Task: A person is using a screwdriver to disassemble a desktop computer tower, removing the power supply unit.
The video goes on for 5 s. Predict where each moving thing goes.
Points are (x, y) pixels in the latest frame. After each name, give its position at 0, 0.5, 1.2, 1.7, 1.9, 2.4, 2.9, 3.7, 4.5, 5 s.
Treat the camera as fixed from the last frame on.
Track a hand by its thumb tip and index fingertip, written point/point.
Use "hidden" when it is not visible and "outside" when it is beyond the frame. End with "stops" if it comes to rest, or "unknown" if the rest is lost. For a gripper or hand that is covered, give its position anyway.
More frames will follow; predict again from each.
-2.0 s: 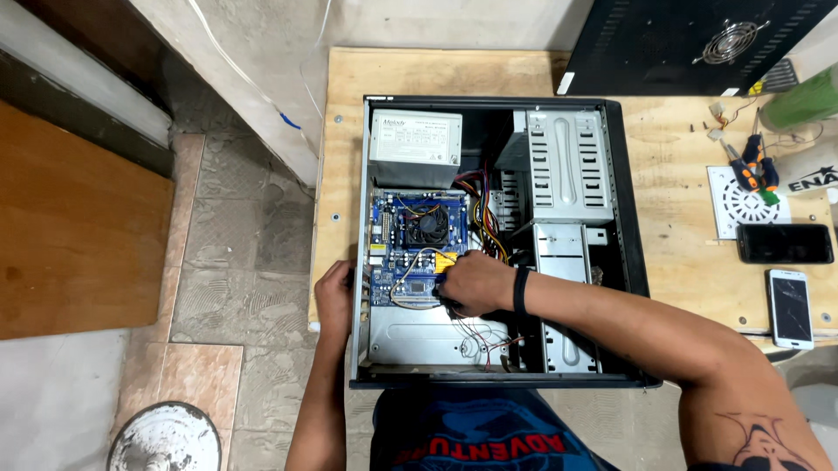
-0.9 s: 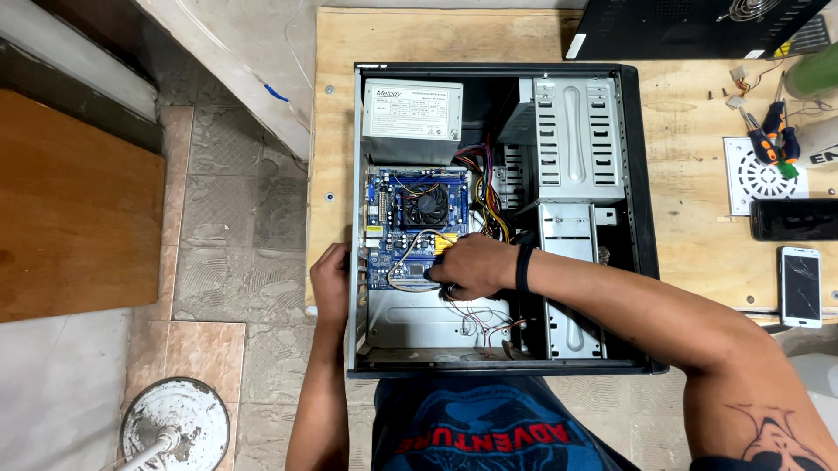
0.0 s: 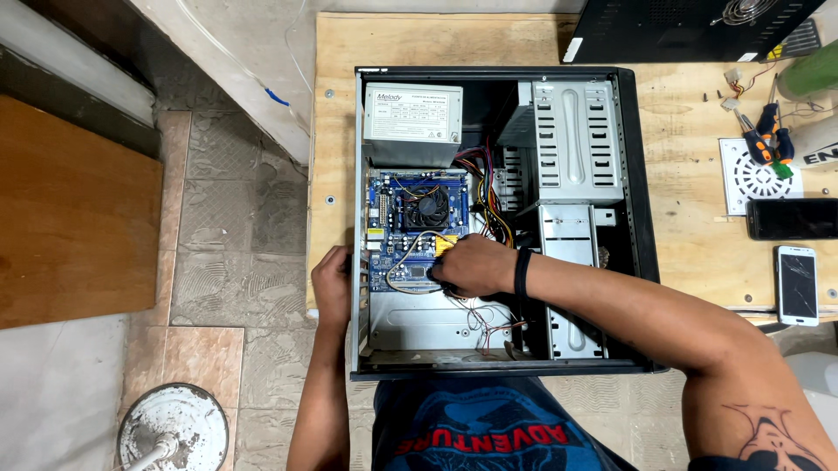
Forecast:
left hand: (362, 260)/(361, 255) (361, 260)/(363, 254) (346, 208)/(352, 199) (407, 179)/(406, 185) (425, 183)/(410, 185) (431, 190)/(422, 184) (427, 186)/(428, 166) (431, 198)/(421, 186) (400, 178)/(401, 158) (321, 205)/(319, 199)
right hand: (453, 290)/(450, 279) (472, 293)/(454, 278) (471, 181)/(462, 172) (453, 175)/(461, 184) (448, 175)/(457, 186) (448, 173)/(453, 182) (452, 167)/(457, 175) (445, 176)/(445, 175) (448, 191)/(450, 178) (401, 242)/(390, 190)

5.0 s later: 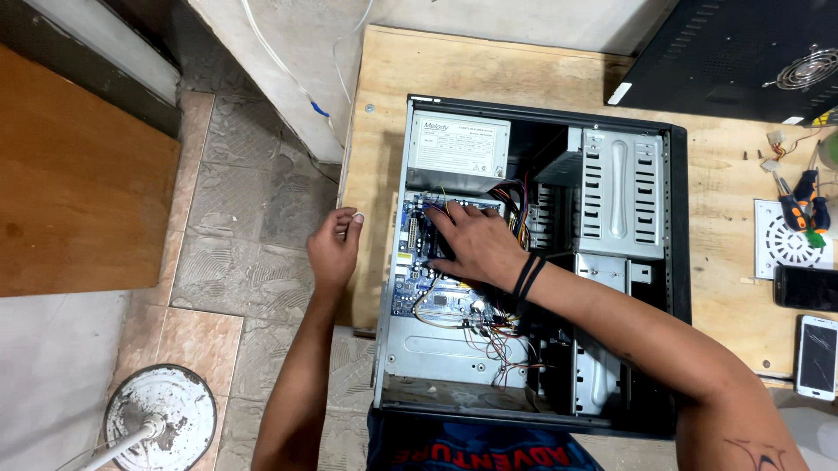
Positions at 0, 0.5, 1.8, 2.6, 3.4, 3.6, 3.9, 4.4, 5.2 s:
grey power supply unit with cables: (458, 152) (458, 152) (458, 152) (458, 152) (458, 152) (458, 152) (458, 152) (459, 151) (484, 161)
left hand: (357, 216)/(355, 210) (374, 225)/(374, 222) (450, 236)/(435, 242) (423, 231)/(418, 246) (418, 224)/(417, 234) (421, 225)/(417, 236) (428, 177)/(425, 159) (409, 139)/(392, 112) (405, 140)/(387, 108)
right hand: (435, 265)/(431, 211) (426, 261)/(427, 210) (500, 241)/(511, 240) (493, 248)/(491, 237) (485, 246)/(483, 229) (491, 243)/(487, 224) (515, 192)/(522, 171) (485, 188)/(503, 125) (527, 209)/(533, 129)

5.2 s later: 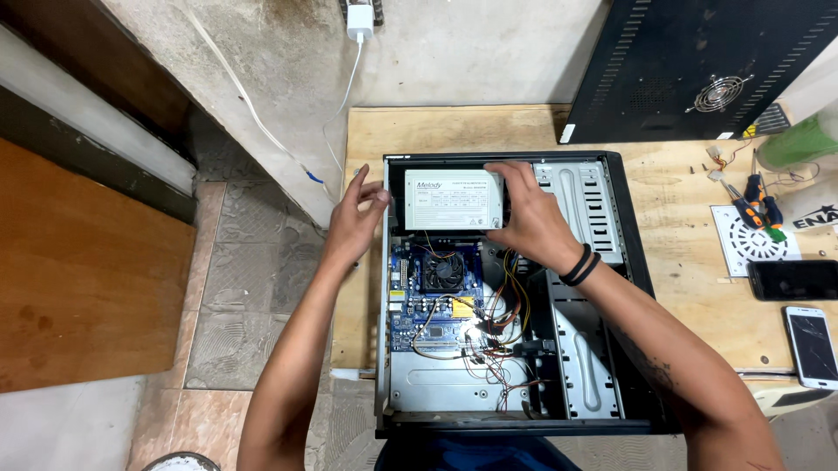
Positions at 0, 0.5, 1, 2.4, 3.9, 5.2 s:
grey power supply unit with cables: (453, 200) (468, 221) (449, 249) (424, 341) (387, 263) (381, 283)
left hand: (384, 191)/(368, 169) (438, 258)/(409, 161) (399, 197)/(419, 199) (317, 415)/(371, 345) (330, 245)/(366, 230) (305, 275)/(358, 237)
right hand: (497, 235)/(488, 169) (507, 253)/(524, 198) (500, 278)/(502, 259) (550, 315)/(555, 311) (523, 345)/(523, 348) (479, 199)/(490, 196)

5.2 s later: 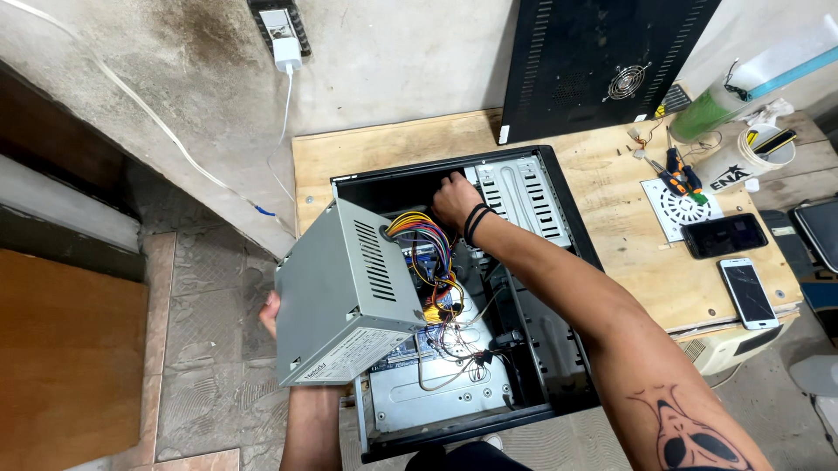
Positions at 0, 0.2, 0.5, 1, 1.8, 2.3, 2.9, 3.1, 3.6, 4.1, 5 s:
grey power supply unit with cables: (343, 294) (343, 293) (346, 295) (350, 256) (384, 304) outside outside outside outside outside (743, 466)
left hand: (263, 298)/(313, 253) (260, 300)/(309, 256) (258, 298)/(310, 255) (252, 278)/(306, 234) (252, 392)/(306, 324) outside outside/(356, 435) outside outside outside outside/(663, 395)
right hand: (435, 205)/(445, 200) (438, 204)/(447, 202) (442, 208)/(446, 213) (473, 302)/(433, 257) (452, 245)/(451, 260) (518, 337)/(479, 353) outside outside outside outside outside/(744, 443)

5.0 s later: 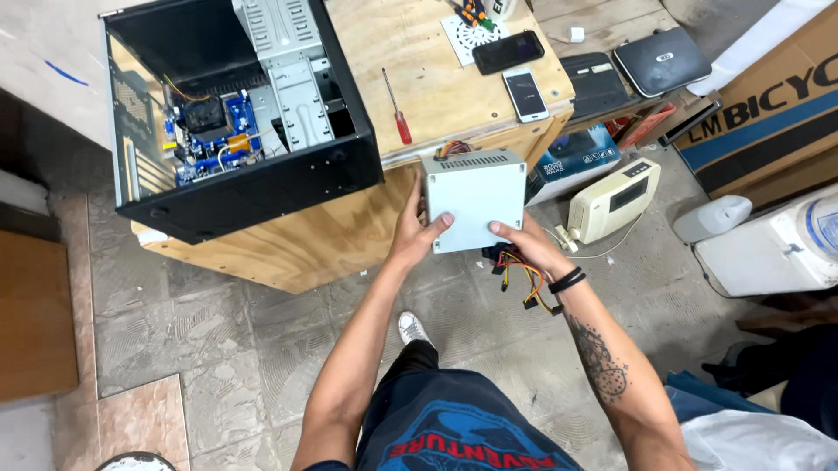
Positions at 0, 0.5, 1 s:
grey power supply unit with cables: (475, 203) (453, 90) (393, 29)
left hand: (458, 212)/(418, 166) (392, 255)/(384, 243) (359, 289)/(347, 304)
right hand: (481, 220)/(493, 197) (464, 97)/(473, 107) (413, 34)/(411, 49)

